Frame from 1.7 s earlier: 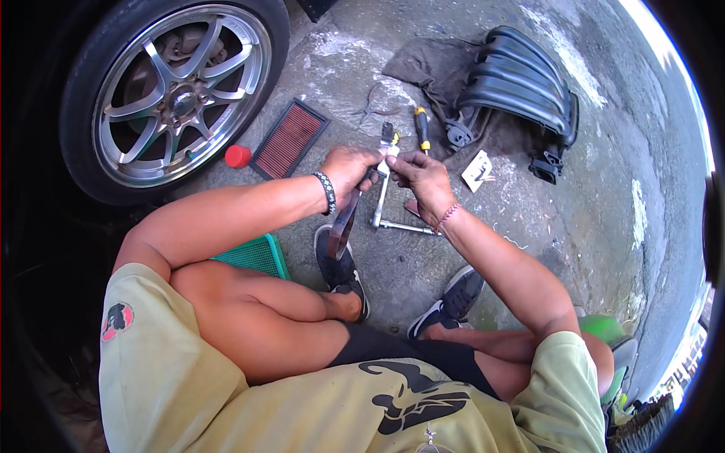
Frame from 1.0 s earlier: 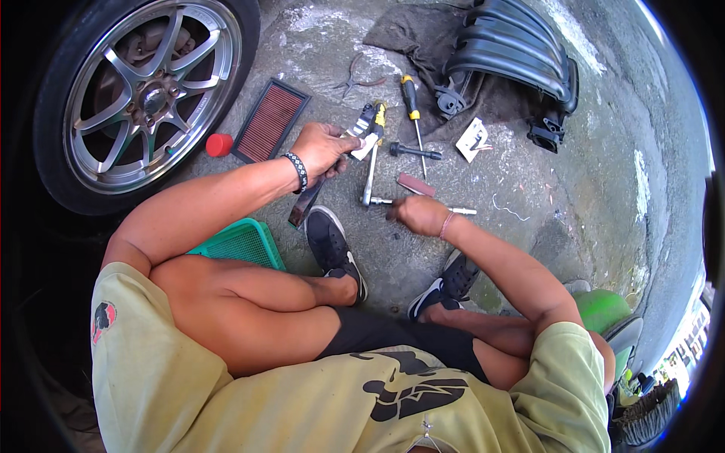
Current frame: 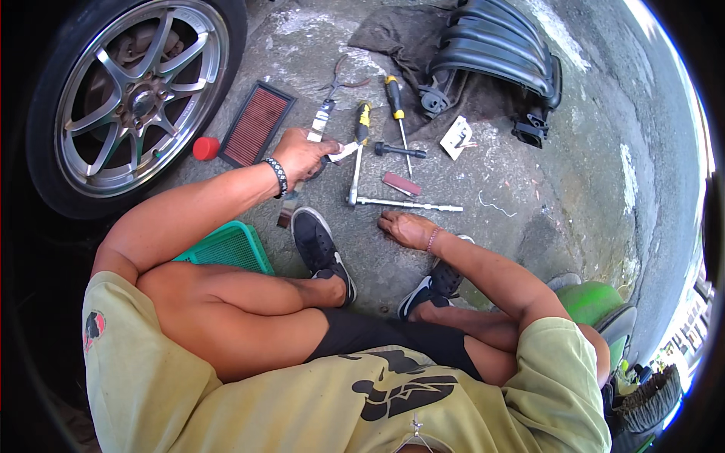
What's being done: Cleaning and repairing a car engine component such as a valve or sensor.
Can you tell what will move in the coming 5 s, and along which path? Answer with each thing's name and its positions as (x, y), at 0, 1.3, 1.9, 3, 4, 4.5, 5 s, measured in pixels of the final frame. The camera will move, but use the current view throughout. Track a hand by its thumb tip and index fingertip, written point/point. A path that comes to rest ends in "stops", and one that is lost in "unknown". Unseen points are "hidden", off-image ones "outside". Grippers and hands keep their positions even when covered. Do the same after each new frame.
small glue tube with dark label: (343, 152) (347, 142) (347, 145) (346, 154) (349, 121) (352, 131) (352, 135)
left hand: (341, 145)/(335, 152) (348, 144)/(344, 145) (350, 144)/(347, 147) (347, 152)/(347, 153) (348, 119)/(348, 123) (351, 128)/(352, 132) (354, 134)/(349, 136)
right hand: (390, 232)/(385, 226) (381, 143)/(383, 131) (370, 150)/(373, 141) (361, 154)/(365, 149) (369, 122)/(374, 115) (370, 133)/(371, 128) (367, 135)/(373, 139)

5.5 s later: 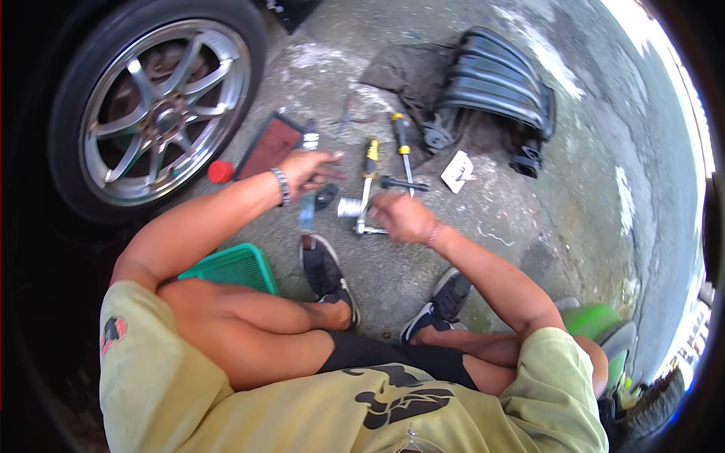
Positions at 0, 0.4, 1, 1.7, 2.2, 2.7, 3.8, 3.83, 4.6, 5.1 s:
shiny curved metal strip: (308, 187) (303, 198) (297, 209) (321, 182) (340, 149) (331, 131) (353, 135) (353, 134) (338, 168) (335, 162)
small glue tube with dark label: (350, 207) (373, 259) stops
small silver-white glue tube: hidden hidden hidden (446, 152) (391, 130) (393, 156) (382, 163) (382, 163) (372, 156) (382, 155)
white glue blister package: (458, 171) (458, 171) (457, 174) (445, 180) (455, 179) stops
left hand: (343, 155)/(341, 165) (334, 169)/(337, 176) (328, 181)/(332, 188) (359, 170)/(364, 167) (388, 136)/(378, 135) (378, 133)/(376, 130) (375, 142)/(363, 149) (374, 142)/(362, 150) (365, 143)/(361, 162) (367, 134)/(358, 158)
right hand: (379, 214)/(379, 212) (442, 179)/(444, 173) (465, 175)/(466, 170) (442, 159)/(446, 151) (397, 116)/(391, 125) (386, 137)/(376, 152) (378, 151)/(379, 168) (377, 151)/(378, 168) (373, 162)/(379, 158) (378, 145)/(373, 162)

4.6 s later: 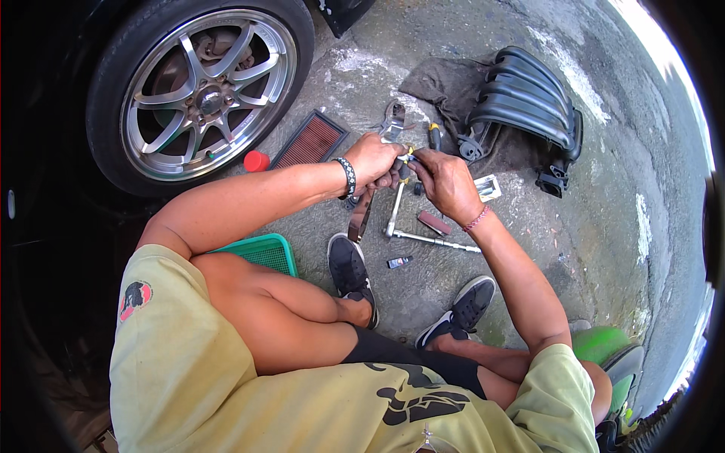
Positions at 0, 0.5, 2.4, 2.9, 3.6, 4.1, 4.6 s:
shiny curved metal strip: (378, 168) (376, 161) (388, 222) stops
small silver-white glue tube: (412, 160) (421, 160) (435, 152) (434, 156) (429, 159) (428, 161) (425, 163)
left hand: (406, 146)/(401, 164) (408, 138)/(398, 160) (422, 183)/(414, 198) (422, 186)/(415, 199) (421, 188)/(415, 200) stops
right hand: (413, 165)/(418, 162) (418, 150)/(412, 165) (425, 153)/(429, 150) (422, 158)/(426, 153) (421, 160)/(425, 155) (421, 163)/(422, 154) (417, 166)/(424, 159)

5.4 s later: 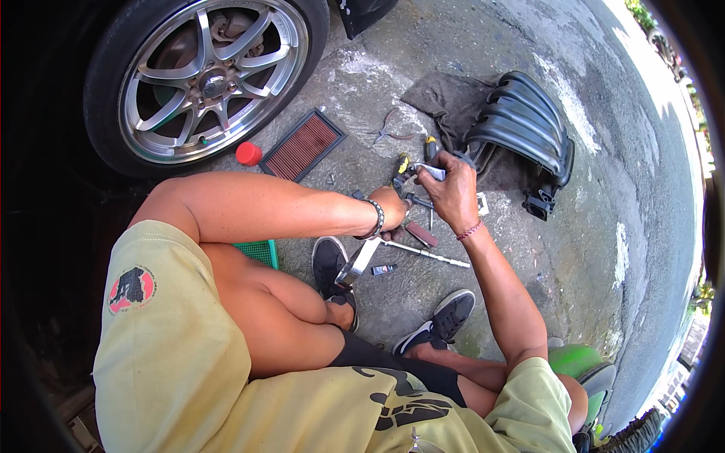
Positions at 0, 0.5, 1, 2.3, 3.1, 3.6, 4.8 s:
shiny curved metal strip: (375, 234) (376, 227) (375, 181) (384, 144) (391, 139) (390, 142) (343, 168)
small silver-white glue tube: (432, 171) (442, 154) (431, 165) (431, 164) (427, 163) (420, 160) (346, 167)
left hand: (411, 203)/(400, 221) (410, 195)/(403, 211) (407, 144)/(404, 166) (412, 150)/(397, 161) (416, 151)/(406, 155) (417, 152)/(401, 167) (378, 163)/(369, 168)
right hand: (422, 170)/(430, 169) (434, 149)/(439, 145) (419, 165)/(421, 164) (424, 161)/(423, 164) (425, 159)/(422, 166) (423, 164)/(423, 167) (379, 277)/(377, 271)

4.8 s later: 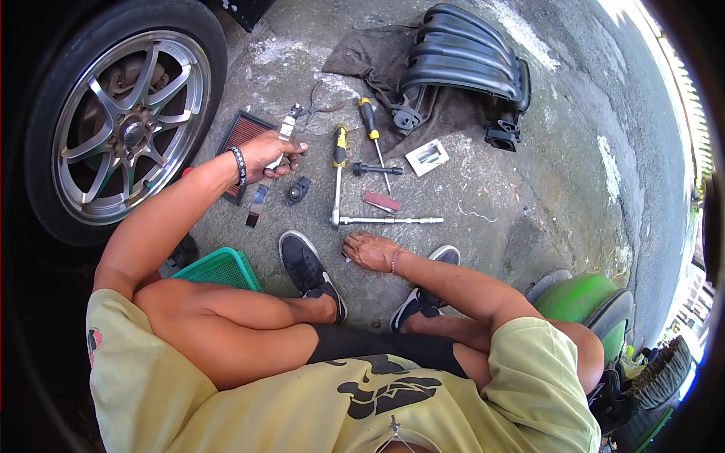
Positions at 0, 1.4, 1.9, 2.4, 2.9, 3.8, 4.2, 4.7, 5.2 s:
shiny curved metal strip: (273, 164) (360, 194) (450, 205) (412, 143) (335, 107) (293, 116) (294, 115) (294, 111) (267, 89)
small black plastic piece: hidden (437, 125) (513, 126) (461, 134) (534, 190) (528, 213) (526, 212) (527, 212) (541, 196)
left hand: (306, 146)/(299, 154) (439, 146)/(433, 180) (518, 125)/(530, 180) (446, 155)/(437, 151) (372, 107)/(368, 109) (320, 108)/(324, 111) (323, 108)/(324, 110) (325, 106)/(324, 110) (341, 98)/(337, 104)
right hand: (353, 256)/(350, 250) (427, 143)/(416, 136) (517, 142)/(485, 120) (461, 141)/(440, 131) (532, 194)/(534, 189) (527, 217)/(527, 213) (527, 219)/(526, 216) (530, 217)/(528, 217) (539, 198)/(539, 196)

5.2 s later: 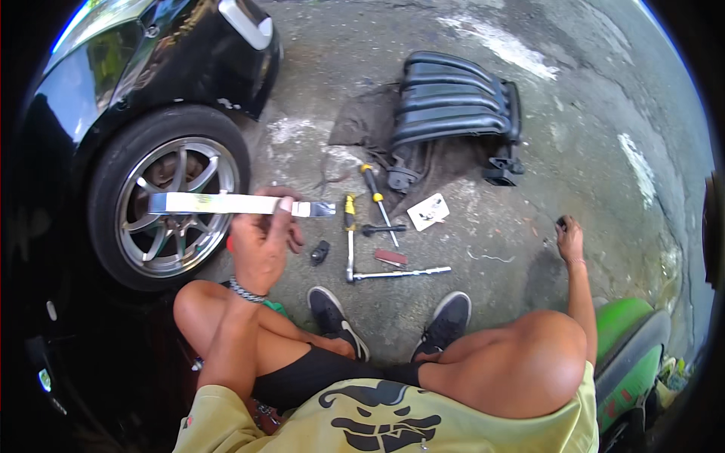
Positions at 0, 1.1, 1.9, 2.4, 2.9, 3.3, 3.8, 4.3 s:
shiny curved metal strip: (240, 204) (238, 225) (241, 227) (242, 224) (239, 227) (240, 225) (241, 222) (169, 138)
small black plastic piece: (561, 223) (491, 261) (496, 269) (500, 269) (501, 272) (507, 270) (513, 262) (615, 117)
left hand: (288, 200)/(293, 201) (265, 215)/(278, 212) stops
right hand: (558, 226)/(559, 223) (488, 263)/(493, 259) (497, 270)/(499, 268) (498, 273)/(501, 270) (499, 271)/(503, 267) (502, 270)/(504, 269) (513, 268)/(513, 259) (613, 87)/(605, 86)

